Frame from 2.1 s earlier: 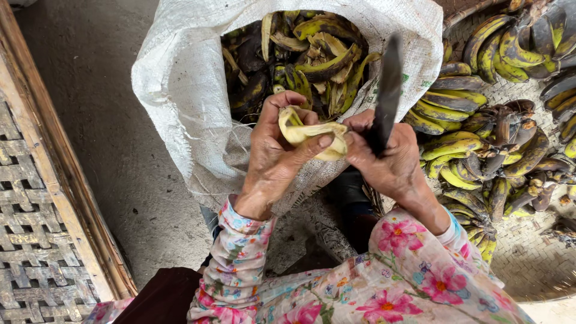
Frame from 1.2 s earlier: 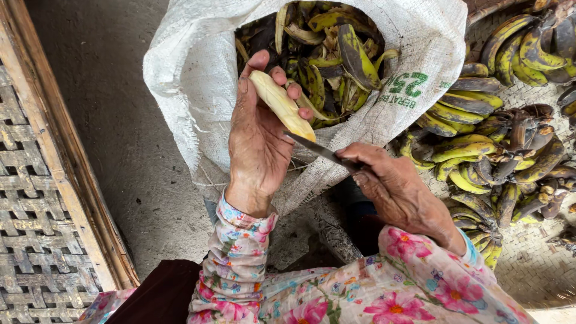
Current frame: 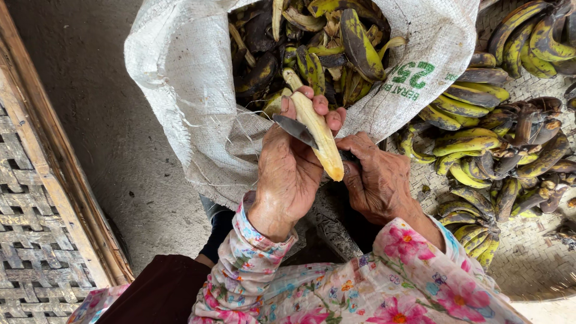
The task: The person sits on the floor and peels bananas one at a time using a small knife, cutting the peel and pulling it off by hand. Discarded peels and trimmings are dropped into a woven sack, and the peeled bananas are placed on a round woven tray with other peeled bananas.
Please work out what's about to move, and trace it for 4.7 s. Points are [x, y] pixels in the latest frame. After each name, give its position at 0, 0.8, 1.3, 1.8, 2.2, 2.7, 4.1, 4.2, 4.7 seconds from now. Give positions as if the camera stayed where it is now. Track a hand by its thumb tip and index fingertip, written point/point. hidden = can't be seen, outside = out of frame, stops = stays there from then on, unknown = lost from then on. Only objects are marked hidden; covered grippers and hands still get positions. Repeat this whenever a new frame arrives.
dark-bladed knife: [311, 140] [290, 109] [380, 161] [410, 215] [470, 323] [325, 206] [300, 174] [305, 192] [356, 168]
small banana: [318, 135] [291, 122] outside outside hidden hidden hidden hidden hidden
small yellow-green banana: hidden hidden hidden hidden [335, 249] [313, 192] [244, 191] [249, 196] [272, 223]
left hand: [283, 101]/[309, 99] [296, 108]/[289, 88] outside outside [319, 260]/[344, 224] [317, 205]/[326, 176] [236, 194]/[221, 146] [253, 203]/[235, 152] [255, 237]/[270, 184]
right hand: [338, 164]/[336, 145] [323, 140]/[326, 119] [360, 164]/[388, 145] [414, 232]/[422, 216] [325, 290]/[358, 274] [347, 246]/[346, 175] [299, 230]/[302, 190] [292, 223]/[291, 194] [303, 217]/[308, 207]

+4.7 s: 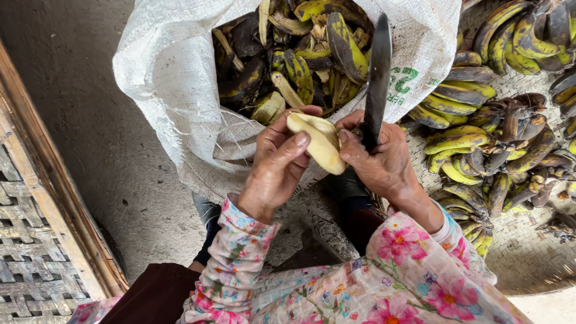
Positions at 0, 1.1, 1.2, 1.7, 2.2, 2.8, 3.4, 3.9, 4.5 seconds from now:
dark-bladed knife: [376, 95] [309, 150] [304, 149] [290, 139] [294, 136] [304, 149] [477, 117] outside [536, 219]
small yellow-green banana: [317, 142] [256, 107] [258, 107] [286, 128] [295, 137] [285, 117] hidden hidden hidden
yellow blotched banana peel: [326, 131] [307, 40] stops
left hand: [311, 140]/[314, 111] [205, 85]/[232, 75] [204, 86]/[233, 79] [240, 98]/[272, 98] [252, 109]/[284, 110] [243, 91]/[273, 80] unknown
right hand: [338, 140]/[340, 133] [338, 174]/[324, 147] [337, 174]/[324, 146] [324, 163]/[320, 131] [326, 160]/[324, 128] [323, 174]/[323, 130] [458, 145]/[488, 119] [532, 70]/[566, 57] [475, 209]/[467, 175]

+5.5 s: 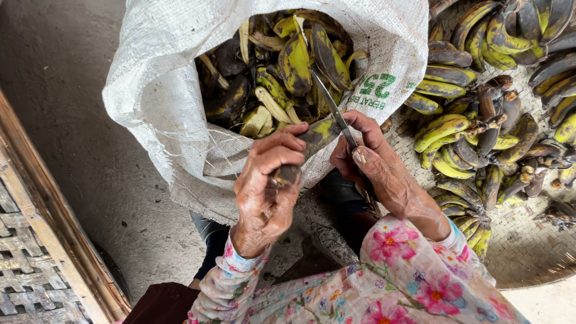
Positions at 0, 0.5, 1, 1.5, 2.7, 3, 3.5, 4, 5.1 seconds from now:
dark-bladed knife: [340, 121] [320, 150] [346, 116] [350, 111] [327, 166] [329, 163] [344, 173] [385, 128] hidden
blackened banana: [308, 146] [303, 159] [290, 142] [309, 141] [267, 140] [251, 146] [309, 160] [327, 184] hidden
blackened banana peel: hidden hidden hidden hidden hidden hidden hidden [344, 184] [351, 152]
left hand: [300, 169]/[298, 157] [303, 173]/[301, 138] [310, 159]/[296, 130] [319, 164]/[310, 121] [280, 154]/[254, 127] [238, 165]/[226, 128] [290, 168]/[295, 151] [336, 193]/[325, 148] [383, 221]/[406, 190]
right hand: [362, 150]/[342, 115] [346, 170]/[326, 144] [371, 140]/[348, 128] [332, 142]/[326, 121] [364, 196]/[339, 160] [366, 193]/[342, 156] [357, 192]/[349, 165] [363, 180]/[364, 169] [435, 137]/[442, 99]

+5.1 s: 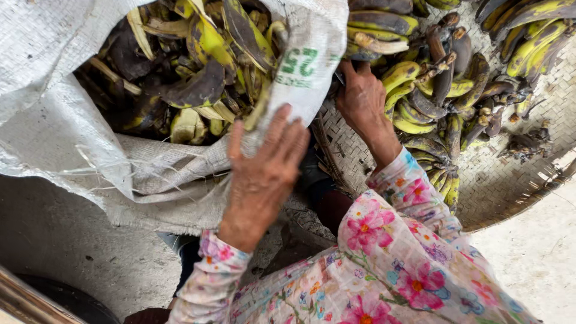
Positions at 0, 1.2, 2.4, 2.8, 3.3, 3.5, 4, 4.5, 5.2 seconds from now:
dark-bladed knife: hidden [338, 109] [286, 101] [385, 131] [266, 123] [266, 110] [297, 89] [328, 63] [235, 201]
dark mottled banana: hidden [283, 148] [215, 142] [127, 147] [220, 153] [235, 148] [240, 163] [203, 180] [125, 196]
dark mottled banana peel: hidden hidden hidden hidden hidden hidden [257, 175] [257, 121] [199, 66]
left hand: [295, 166]/[305, 133] [286, 169]/[257, 127] [231, 159]/[208, 119] [124, 163]/[119, 119] [226, 168]/[216, 128] [238, 179]/[219, 128] [252, 175]/[209, 134] [202, 179]/[173, 131] [29, 201]/[73, 164]
right hand: [336, 78]/[331, 38] [315, 155]/[289, 111] [317, 141]/[289, 132] [362, 193]/[326, 151] [249, 167]/[248, 147] [261, 149]/[263, 132] [281, 156]/[268, 143] [287, 99]/[284, 103] [278, 214]/[246, 194]

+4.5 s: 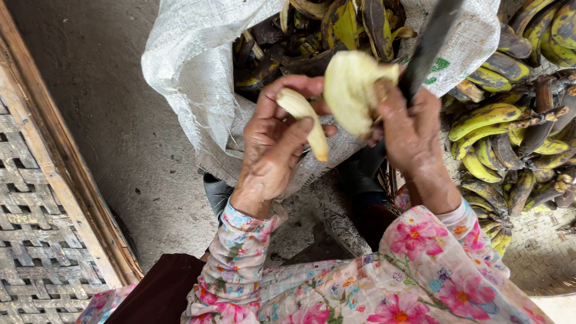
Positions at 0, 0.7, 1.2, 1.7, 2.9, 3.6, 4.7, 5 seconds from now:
dark-bladed knife: [421, 63] [312, 149] [301, 143] [290, 118] [559, 122] [521, 142] [462, 108] [450, 119]
dark mottled banana: [306, 119] [260, 109] [283, 123] [308, 132] hidden hidden hidden hidden
banana bunch with stalk: [517, 124] [517, 124] [517, 124] [517, 124] [506, 120] [486, 119] [443, 115] [435, 126]
curved yellow banana: hidden hidden hidden hidden hidden hidden [406, 169] [405, 180]
dark mottled banana peel: [356, 90] [301, 22] stops
left hand: [308, 117]/[298, 78] [211, 90]/[240, 76] [236, 95]/[264, 93] [262, 110]/[291, 104] [164, 117]/[163, 76] [442, 195]/[450, 144] [413, 147]/[413, 111] [408, 156]/[409, 116]
right hand: [380, 81]/[371, 87] [340, 170]/[325, 145] [332, 165]/[320, 140] [330, 151]/[325, 121] [521, 98]/[549, 87] [490, 160]/[508, 144] [438, 125]/[438, 108] [421, 138]/[421, 123]

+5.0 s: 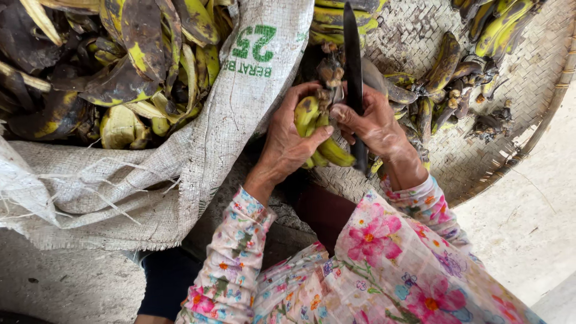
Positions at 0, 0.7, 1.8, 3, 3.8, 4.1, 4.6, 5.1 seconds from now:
dark-bladed knife: [354, 81] [378, 61] [167, 35] [144, 87] [235, 10] [36, 10] outside outside
slender yellow banana: [315, 126] [295, 126] [28, 104] [115, 112] outside [45, 92] [92, 105] outside
banana bunch with stalk: [342, 95] [372, 73] [401, 29] stops
curved yellow banana: [336, 153] [325, 153] outside stops
yellow banana peel: hidden hidden hidden hidden hidden hidden [111, 74] outside
left hand: [331, 128]/[317, 90] [314, 126]/[305, 96] outside [150, 105]/[91, 77] outside [114, 122]/outside [131, 134]/[10, 65] outside
right hand: [334, 109]/[330, 93] [361, 80]/[370, 73] [191, 120]/[167, 63] [210, 113]/[154, 40] [217, 82]/[205, 6] [100, 100]/[3, 33] [123, 68]/[99, 35] outside

